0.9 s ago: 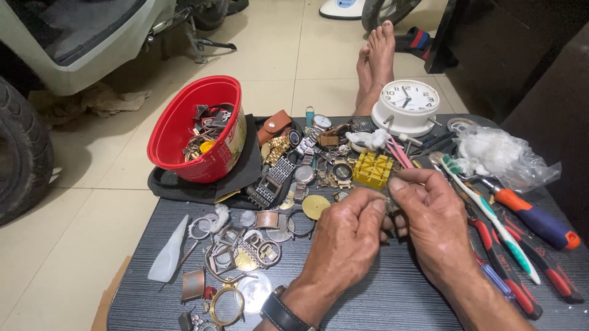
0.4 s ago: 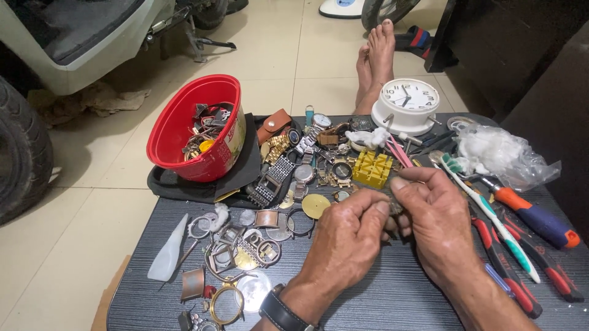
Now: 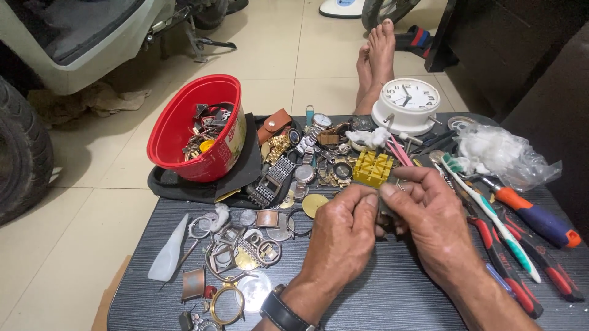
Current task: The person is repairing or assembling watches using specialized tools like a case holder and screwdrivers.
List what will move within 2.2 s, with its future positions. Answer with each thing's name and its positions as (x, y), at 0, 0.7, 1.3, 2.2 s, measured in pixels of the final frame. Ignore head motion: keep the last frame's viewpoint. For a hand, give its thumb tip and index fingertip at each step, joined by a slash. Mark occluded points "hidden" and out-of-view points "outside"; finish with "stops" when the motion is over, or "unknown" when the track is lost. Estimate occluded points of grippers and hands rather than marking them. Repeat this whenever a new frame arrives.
left hand: (374, 203)/(385, 208) (377, 204)/(385, 213) (375, 204)/(380, 203) (370, 199)/(378, 198)
right hand: (387, 193)/(393, 174) (395, 187)/(398, 174) (389, 196)/(394, 172) (390, 197)/(379, 184)

